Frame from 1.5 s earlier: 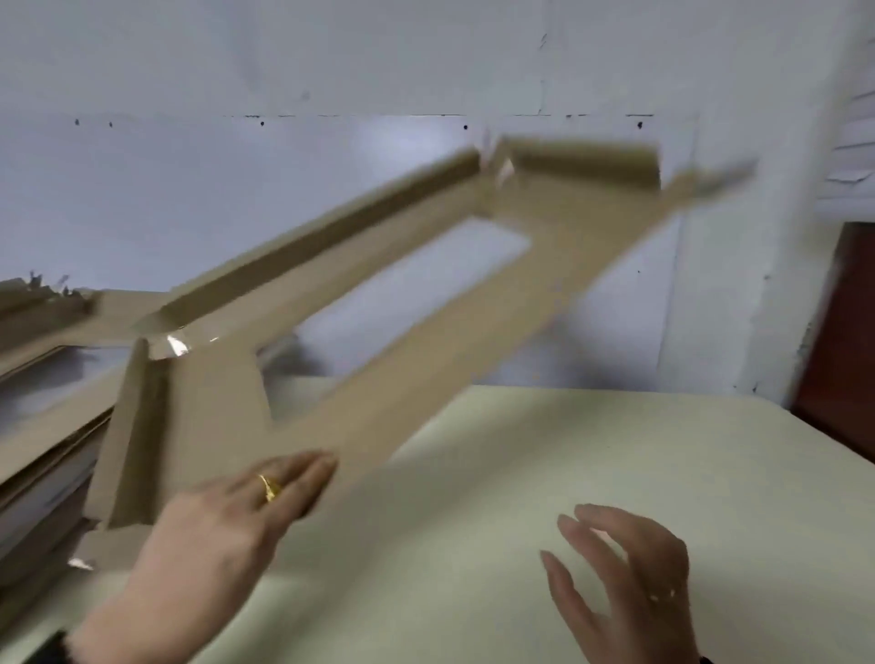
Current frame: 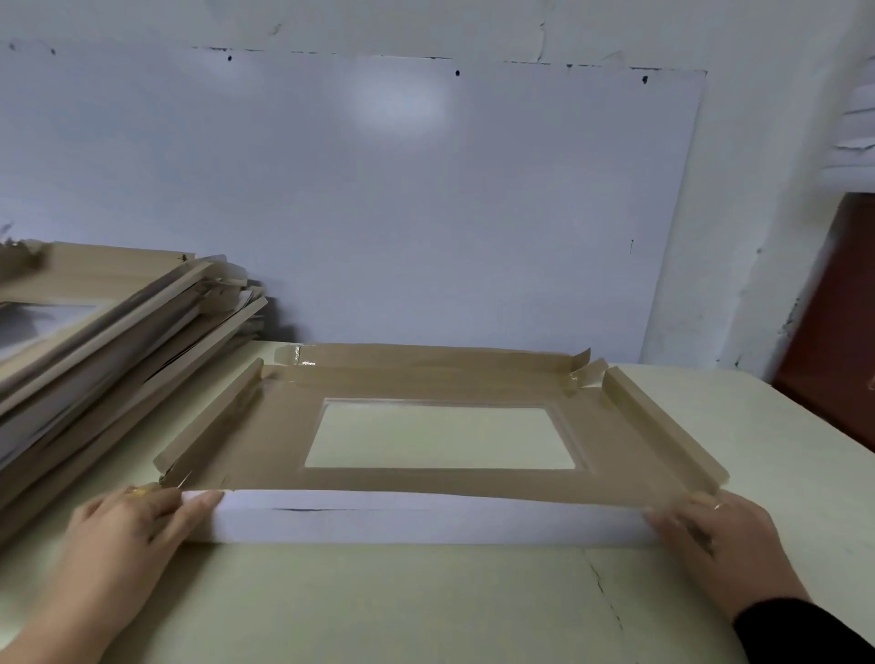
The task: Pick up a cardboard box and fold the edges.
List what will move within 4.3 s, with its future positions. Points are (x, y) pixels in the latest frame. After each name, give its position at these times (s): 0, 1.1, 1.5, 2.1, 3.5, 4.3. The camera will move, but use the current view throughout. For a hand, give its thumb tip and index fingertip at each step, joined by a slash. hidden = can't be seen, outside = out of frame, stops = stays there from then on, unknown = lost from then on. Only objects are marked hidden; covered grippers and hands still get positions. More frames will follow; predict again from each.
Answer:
left hand: (217, 501)/(183, 544) (281, 546)/(282, 467) (226, 560)/(235, 518) (226, 493)/(182, 511) (258, 486)/(232, 450) (392, 513)/(376, 506)
right hand: (647, 507)/(667, 545) (600, 541)/(595, 475) (648, 529)/(629, 508) (646, 509)/(679, 534) (602, 496)/(588, 457) (533, 510)/(532, 530)

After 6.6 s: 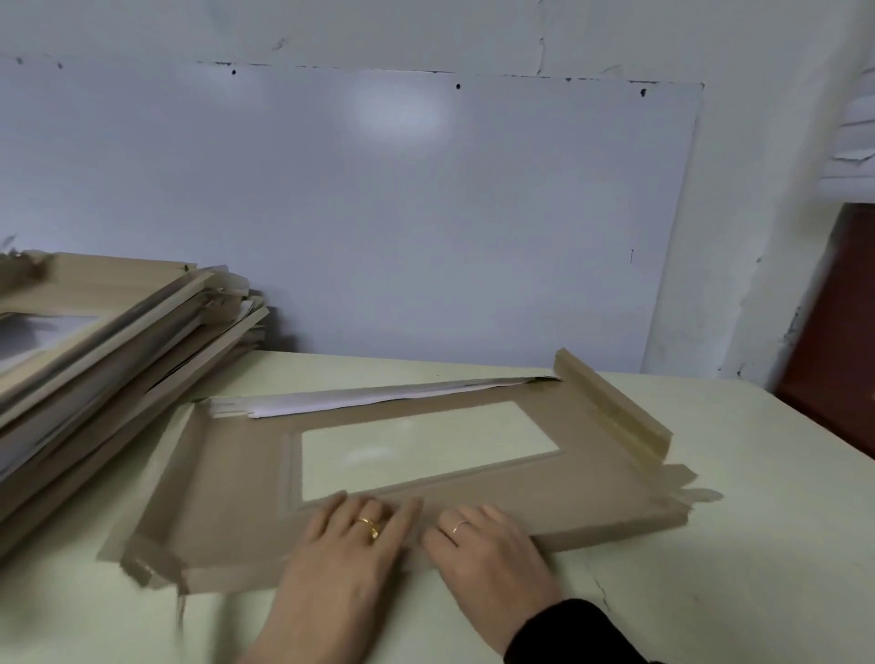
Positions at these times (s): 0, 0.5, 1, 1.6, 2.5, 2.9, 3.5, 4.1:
brown and white cardboard box with window: (417, 459) (428, 455) (432, 457) (442, 460) stops
left hand: (399, 599)/(439, 560) (294, 571)/(312, 561) (144, 606)/(233, 559) (223, 561)/(194, 563) (382, 573)/(390, 508) (252, 575)/(266, 536) (239, 505)/(199, 531) (433, 539)/(435, 484)
right hand: (448, 534)/(439, 550) (566, 629)/(520, 575) (619, 559)/(579, 502) (636, 546)/(657, 552) (509, 568)/(488, 514) (641, 573)/(622, 558) (648, 518)/(672, 537) (468, 582)/(446, 549)

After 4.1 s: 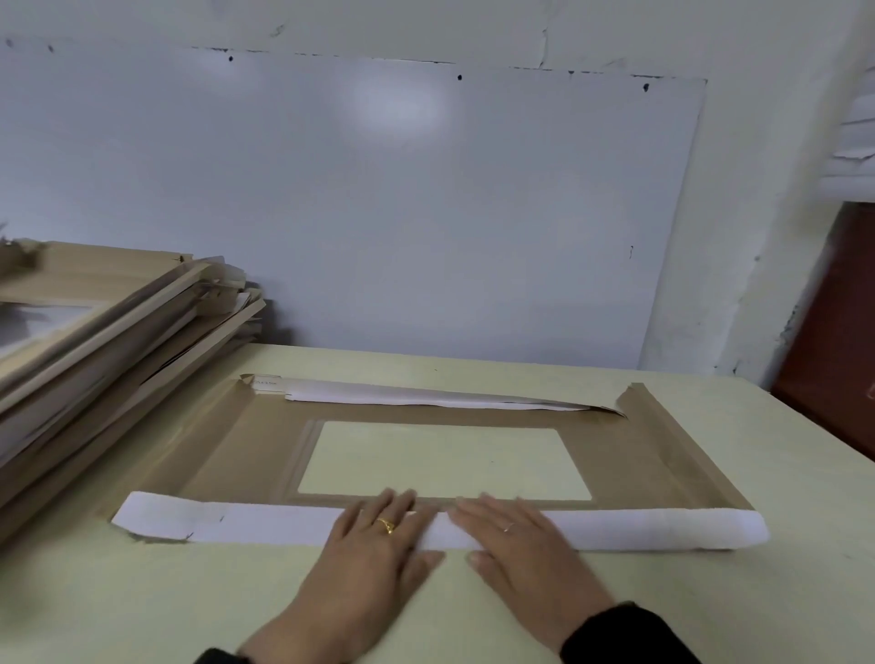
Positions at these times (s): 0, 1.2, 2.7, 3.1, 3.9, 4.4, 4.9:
brown and white cardboard box with window: (443, 460) (449, 433) (432, 453) (423, 445) (416, 449) stops
left hand: (431, 533)/(434, 478) (440, 638)/(453, 538) outside (235, 603)/(189, 625) (355, 562)/(384, 540) (398, 630)/(407, 557) (354, 569)/(362, 565)
right hand: (466, 576)/(445, 543) (520, 541)/(515, 524) (438, 629)/(440, 527) outside/(493, 637) (510, 605)/(536, 570) (447, 618)/(430, 562) (493, 547)/(508, 578)

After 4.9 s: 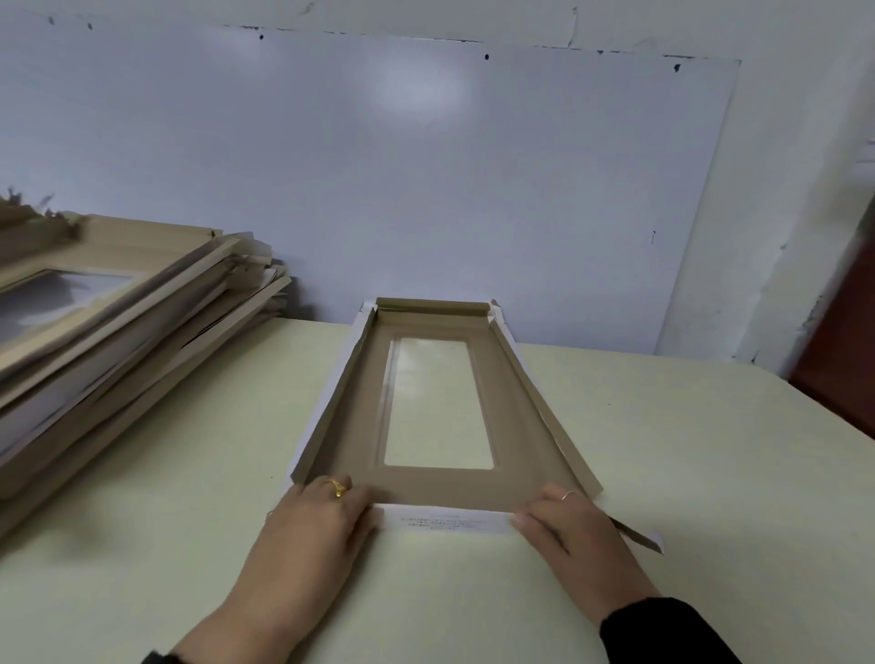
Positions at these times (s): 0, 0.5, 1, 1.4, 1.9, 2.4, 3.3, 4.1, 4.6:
left hand: (379, 519)/(387, 516) (446, 504)/(431, 442) (442, 490)/(443, 447) (448, 520)/(452, 482) (324, 413)/(342, 419) (290, 548)/(333, 508) (339, 483)/(372, 483) (333, 494)/(338, 499) (300, 514)/(358, 479)
right hand: (509, 506)/(522, 535) (458, 542)/(452, 510) (474, 494)/(473, 446) (465, 522)/(514, 533) (472, 532)/(493, 533) (490, 568)/(442, 564) (632, 533)/(588, 501) (592, 519)/(573, 512) (580, 560)/(547, 492)

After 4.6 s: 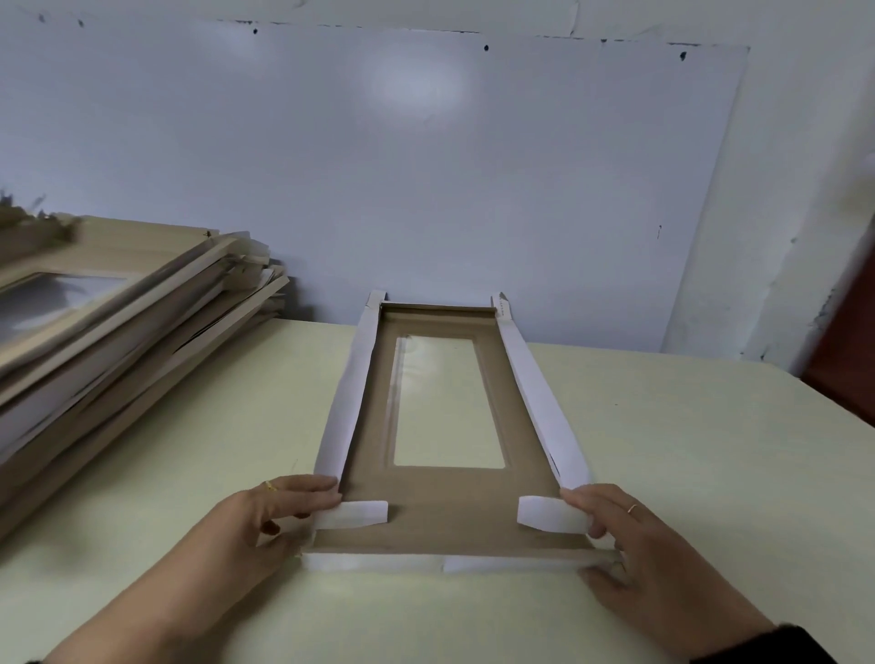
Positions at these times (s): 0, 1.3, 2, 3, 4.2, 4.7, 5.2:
left hand: (296, 524)/(355, 490) (365, 525)/(372, 501) (455, 522)/(440, 529) (443, 555)/(414, 563) (449, 568)/(498, 565) (474, 559)/(516, 525) (470, 557)/(462, 577)
right hand: (589, 570)/(554, 499) (545, 523)/(560, 529) (522, 498)/(495, 489) (517, 533)/(554, 513) (510, 483)/(496, 504) (541, 502)/(546, 545) (580, 559)/(543, 534)

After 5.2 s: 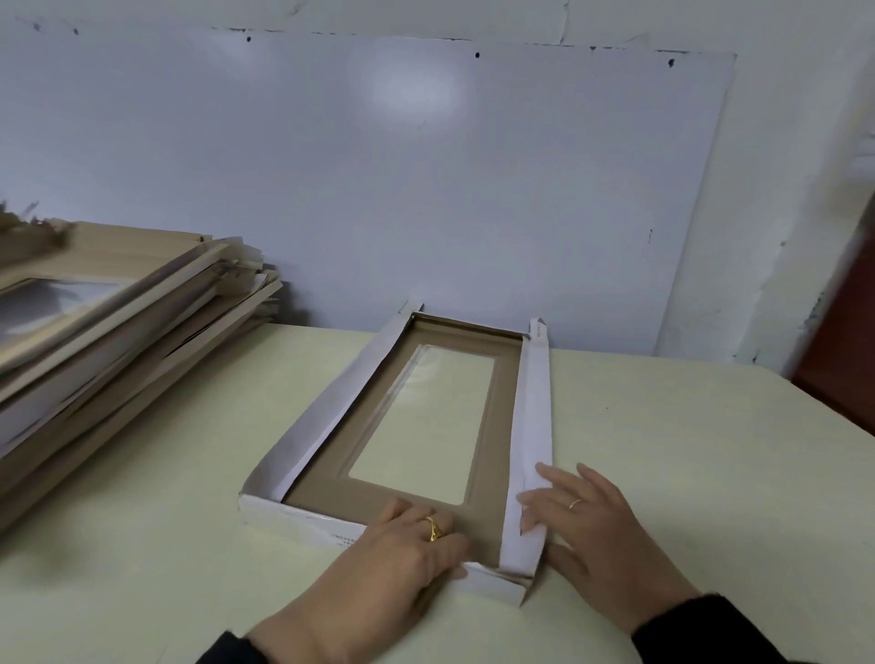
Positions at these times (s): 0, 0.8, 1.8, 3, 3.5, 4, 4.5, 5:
brown and white cardboard box with window: (432, 424) (489, 437) (455, 426) (479, 415) stops
left hand: (456, 561)/(448, 581) (342, 486)/(315, 531) (399, 551)/(418, 552) (426, 560)/(453, 548) (475, 556)/(483, 506) (453, 539)/(439, 559) (477, 512)/(467, 457) (466, 529)/(474, 501)
right hand: (567, 563)/(531, 537) (594, 478)/(604, 501) (527, 597)/(521, 546) (528, 583)/(556, 552) (534, 570)/(520, 503) (562, 518)/(588, 546) (516, 509)/(505, 459) (502, 563)/(541, 561)

